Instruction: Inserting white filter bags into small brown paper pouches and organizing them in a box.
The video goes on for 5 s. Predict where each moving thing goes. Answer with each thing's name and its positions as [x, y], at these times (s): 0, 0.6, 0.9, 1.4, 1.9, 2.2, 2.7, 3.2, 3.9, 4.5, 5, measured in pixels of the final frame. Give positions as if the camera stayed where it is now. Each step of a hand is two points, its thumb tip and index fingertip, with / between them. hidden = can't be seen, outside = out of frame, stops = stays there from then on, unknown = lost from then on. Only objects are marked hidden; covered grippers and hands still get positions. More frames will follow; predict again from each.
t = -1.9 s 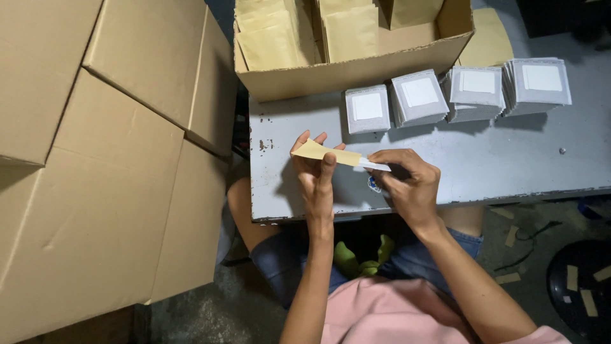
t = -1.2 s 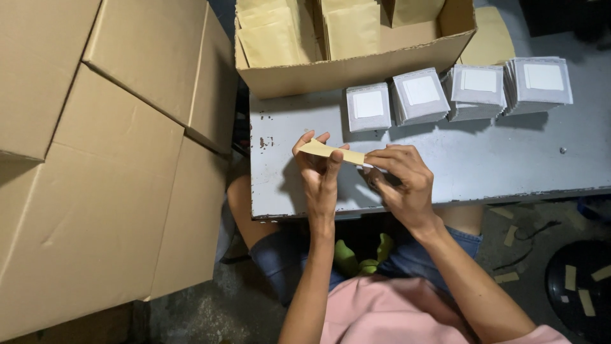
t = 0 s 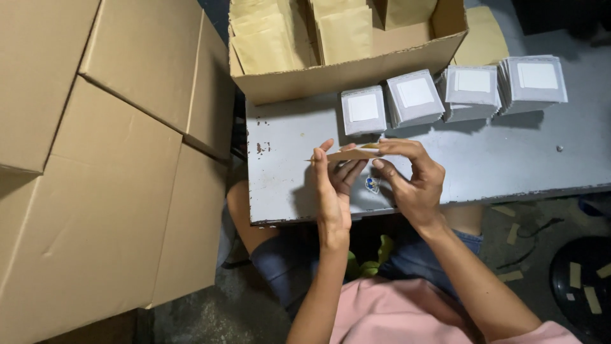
brown paper pouch: [347, 155] [340, 156] [341, 155] [354, 155] [398, 137] [424, 91] outside outside outside stops
brown paper pouch: [482, 36] [482, 36] [482, 36] [482, 36] [482, 36] [482, 36] [482, 36] [482, 36] [482, 36] [490, 17] [402, 103]
left hand: [314, 152]/[331, 142] [315, 151]/[315, 138] [319, 151]/[319, 137] [323, 150]/[350, 143] [374, 131]/[367, 124] [409, 79]/[404, 71] outside [389, 2]/[400, 7] outside [314, 127]/[315, 111] [360, 148]/[349, 126]
right hand: [375, 160]/[384, 151] [359, 166]/[363, 158] [357, 166]/[359, 158] [372, 153]/[373, 152] [415, 140]/[427, 90] [456, 67]/[451, 75] outside outside [476, 16]/[496, 1] [498, 10]/outside [394, 130]/[412, 112]

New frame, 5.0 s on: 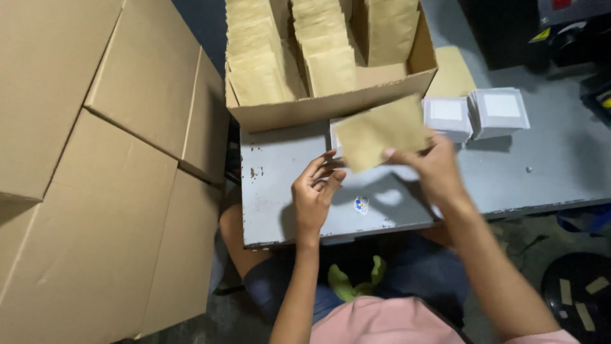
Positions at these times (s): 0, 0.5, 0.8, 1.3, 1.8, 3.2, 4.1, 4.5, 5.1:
brown paper pouch: [382, 132] [332, 172] [335, 176] [330, 179] [331, 180] [353, 174] [336, 182] [308, 177] [280, 178]
left hand: [346, 172]/[335, 152] [311, 184]/[315, 188] [316, 180]/[321, 179] [309, 187]/[281, 165] [309, 186]/[296, 172] [319, 187]/[315, 183] [316, 195]/[279, 170] [315, 179]/[278, 165] [276, 179]/[248, 171]
right hand: [376, 156]/[391, 140] [361, 172]/[363, 158] [362, 184]/[366, 169] [367, 179]/[375, 164] [360, 187]/[365, 168] [383, 166]/[367, 167] [357, 206]/[350, 189] [355, 198]/[348, 187] [340, 158]/[330, 142]

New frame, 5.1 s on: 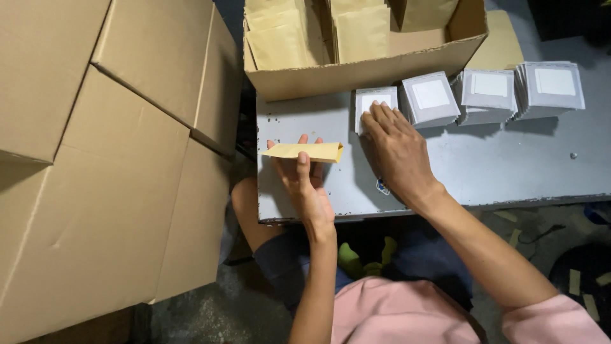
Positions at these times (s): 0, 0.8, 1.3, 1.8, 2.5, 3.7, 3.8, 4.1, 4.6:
brown paper pouch: [305, 152] [310, 152] [319, 153] [329, 155] [332, 156] [372, 149] [373, 148] [395, 155] [447, 112]
white filter bag: [376, 103] [388, 150] [375, 167] [377, 170] hidden hidden hidden hidden hidden
left hand: [302, 153]/[268, 143] [300, 151]/[276, 143] [312, 153]/[288, 140] [336, 159]/[294, 140] [338, 157]/[296, 142] [346, 136]/[344, 134] [350, 132]/[349, 131] [375, 136]/[373, 136] [431, 151]/[408, 121]
right hand: [371, 133]/[362, 114] [385, 161]/[396, 140] [366, 171]/[375, 166] [364, 172]/[374, 166] [362, 173]/[367, 164] [389, 175]/[386, 190] [388, 179]/[386, 197] [401, 156]/[402, 155] [466, 108]/[469, 94]

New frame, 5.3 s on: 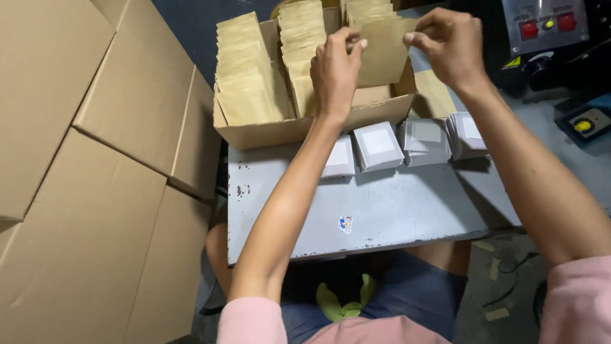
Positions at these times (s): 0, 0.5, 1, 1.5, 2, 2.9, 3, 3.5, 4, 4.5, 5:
brown paper pouch: [382, 52] [377, 60] [377, 58] [366, 77] stops
brown paper pouch: [432, 95] [432, 95] [432, 95] [432, 95] [433, 85] [326, 183] [323, 189] [307, 190] [309, 191] [312, 194] [318, 199]
left hand: [363, 45]/[359, 33] [355, 60]/[365, 67] [358, 59]/[370, 62] [346, 105]/[347, 84] [290, 184]/[291, 173] [305, 195]/[307, 197] [303, 199]/[307, 206] [281, 195]/[286, 201] [282, 194]/[288, 201] [283, 195]/[288, 198] [290, 199]/[295, 200]
right hand: [403, 35]/[414, 33] [396, 44]/[407, 34] [394, 38]/[406, 31] [415, 101]/[446, 80] [445, 85]/[454, 64] [344, 189]/[347, 182] [348, 188]/[342, 187] [340, 198]/[353, 182] [339, 199]/[350, 189] [342, 194]/[344, 192] [336, 197]/[328, 198]

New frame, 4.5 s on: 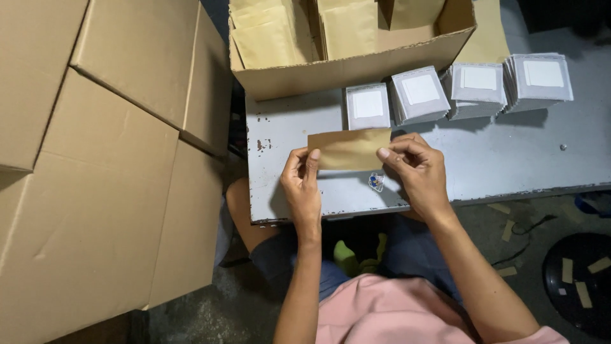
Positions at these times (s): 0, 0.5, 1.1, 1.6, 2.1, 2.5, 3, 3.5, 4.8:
brown paper pouch: [348, 150] [357, 156] [368, 146] [349, 153] [312, 140] [296, 146] [297, 146] [300, 146] [323, 154]
white filter bag: [368, 104] [368, 104] [368, 104] [368, 104] [368, 104] [368, 104] [368, 104] [393, 134] [374, 161]
left hand: [314, 152]/[318, 156] [323, 156]/[327, 157] [333, 159]/[328, 152] [325, 163]/[283, 135] [320, 137]/[278, 128] [305, 145]/[261, 140] [306, 145]/[266, 139] [307, 145]/[266, 137] [337, 151]/[290, 136]
right hand: [380, 152]/[382, 149] [377, 154]/[366, 155] [414, 131]/[386, 139] [353, 197]/[350, 159] [365, 174]/[363, 158] [367, 149]/[360, 138] [365, 130]/[353, 121] [401, 144]/[414, 127] [366, 168]/[368, 159]

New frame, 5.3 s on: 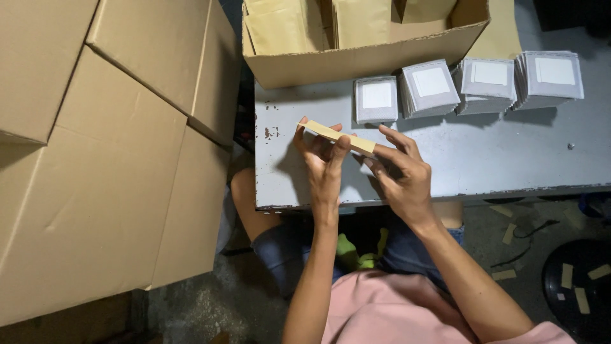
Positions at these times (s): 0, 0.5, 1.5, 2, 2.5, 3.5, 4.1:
brown paper pouch: [338, 137] [374, 136] [377, 169] [369, 171] [361, 142] [385, 121] outside
left hand: [348, 137]/[304, 121] [327, 142]/[337, 141] [365, 149]/[357, 170] [340, 143]/[350, 159] [342, 152]/[347, 155] [366, 115]/[357, 110] outside
right hand: [366, 158]/[367, 148] [402, 143]/[403, 142] [376, 142]/[383, 158] [376, 147]/[372, 158] [372, 157]/[377, 159] [406, 121]/[405, 116] outside

